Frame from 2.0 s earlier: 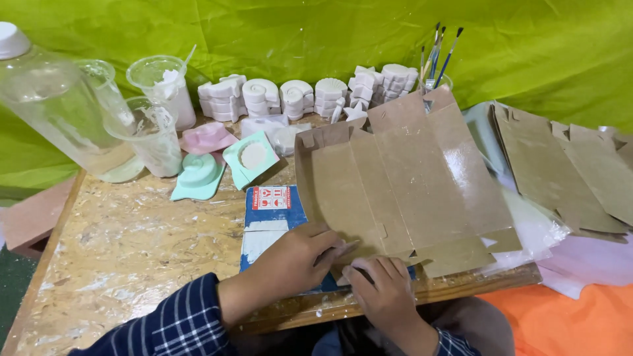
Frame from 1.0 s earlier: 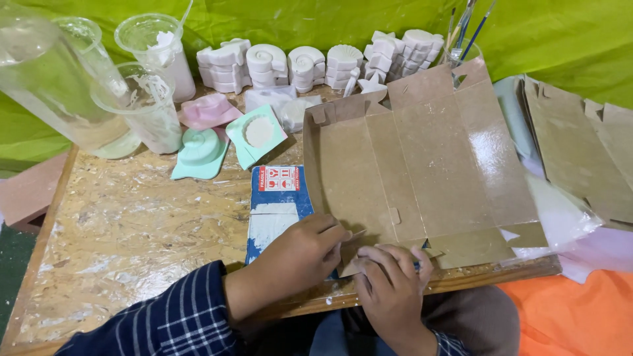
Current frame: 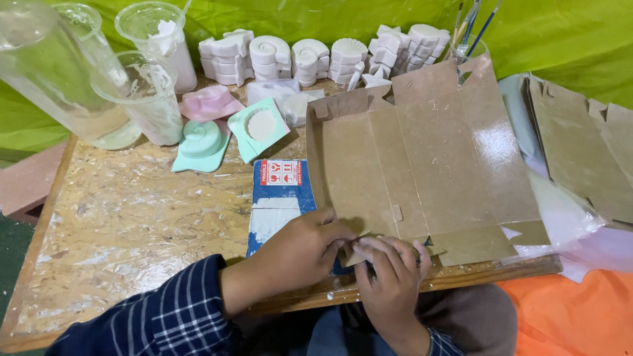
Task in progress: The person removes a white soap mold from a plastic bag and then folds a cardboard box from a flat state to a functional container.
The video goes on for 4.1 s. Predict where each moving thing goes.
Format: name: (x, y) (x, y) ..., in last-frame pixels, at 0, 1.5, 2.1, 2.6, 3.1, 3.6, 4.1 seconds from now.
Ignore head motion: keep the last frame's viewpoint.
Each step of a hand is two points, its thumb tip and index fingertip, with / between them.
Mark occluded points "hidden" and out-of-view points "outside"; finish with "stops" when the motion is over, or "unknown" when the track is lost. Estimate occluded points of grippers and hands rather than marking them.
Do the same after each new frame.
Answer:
brown cardboard clamshell box: (416, 167) (413, 168) (412, 169) (412, 172) (398, 186) (379, 205) (345, 162)
left hand: (338, 241)/(352, 239) (339, 250)/(354, 245) (358, 267)/(354, 245) (348, 255)/(336, 255) (301, 242)/(307, 244) (262, 256)/(277, 263) (248, 264)/(244, 267)
right hand: (364, 250)/(356, 250) (363, 250)/(357, 261) (365, 262)/(363, 241) (368, 254)/(362, 253) (474, 282)/(493, 244) (493, 306)/(475, 283) (463, 271)/(449, 240)

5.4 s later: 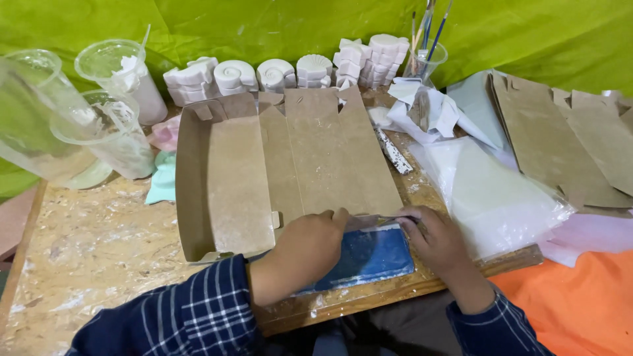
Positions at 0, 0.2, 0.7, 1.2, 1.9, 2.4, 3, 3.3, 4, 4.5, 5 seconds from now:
brown cardboard clamshell box: (285, 168) (284, 167) (283, 167) (283, 170) (285, 173) (287, 167) (292, 170) (291, 171) (294, 171) (299, 168) (300, 169)
left hand: (333, 231)/(332, 233) (330, 222)/(331, 222) (354, 228)/(357, 220) (355, 232)/(357, 222) (352, 234)/(356, 235) (293, 285)/(304, 235) (306, 241)/(310, 241) (314, 236)/(313, 245) (325, 231)/(321, 247) (350, 240)/(349, 243) (338, 229)/(338, 233)
right hand: (402, 218)/(400, 213) (408, 216)/(403, 213) (377, 223)/(381, 218) (374, 228)/(373, 225) (376, 228)/(375, 227) (382, 225)/(382, 222) (360, 229)/(354, 221) (357, 234)/(352, 226) (362, 233)/(353, 233) (363, 235)/(363, 222) (381, 221)/(381, 219)

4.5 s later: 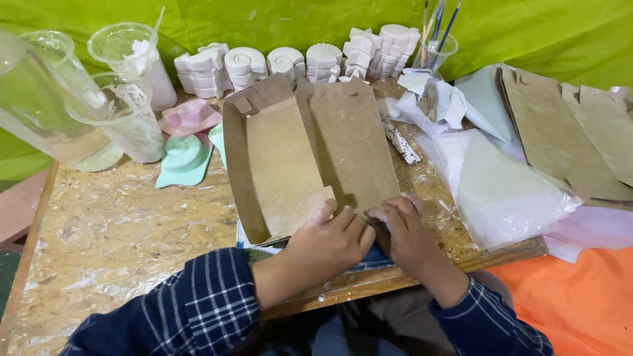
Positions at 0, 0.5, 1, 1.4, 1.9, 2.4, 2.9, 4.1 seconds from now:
brown cardboard clamshell box: (310, 154) (310, 155) (311, 153) (321, 166) (357, 152) (352, 168) (353, 179) (383, 146)
left hand: (360, 225)/(359, 228) (348, 214)/(348, 219) (358, 224)/(362, 226) (330, 283)/(326, 280) (245, 177)/(265, 171) (342, 261)/(342, 267) (342, 290)/(333, 288) (305, 210)/(299, 211)
right hand: (371, 223)/(372, 210) (389, 209)/(389, 208) (391, 210)/(388, 213) (446, 175)/(460, 148) (427, 166)/(427, 171) (413, 208)/(412, 203) (418, 232)/(410, 235) (358, 232)/(356, 230)

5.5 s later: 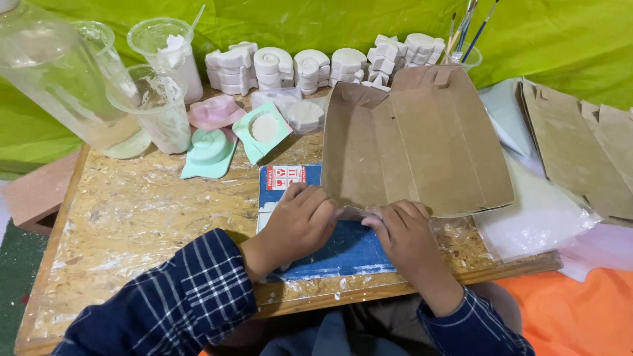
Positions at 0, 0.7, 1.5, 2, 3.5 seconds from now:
left hand: (340, 210)/(332, 211) (342, 215)/(357, 210) (354, 217)/(355, 215) (373, 213)/(364, 215) (372, 215)/(377, 207)
right hand: (362, 219)/(371, 215) (368, 220)/(369, 214) (411, 235)/(425, 221) (415, 217)/(425, 215) (398, 218)/(408, 202)

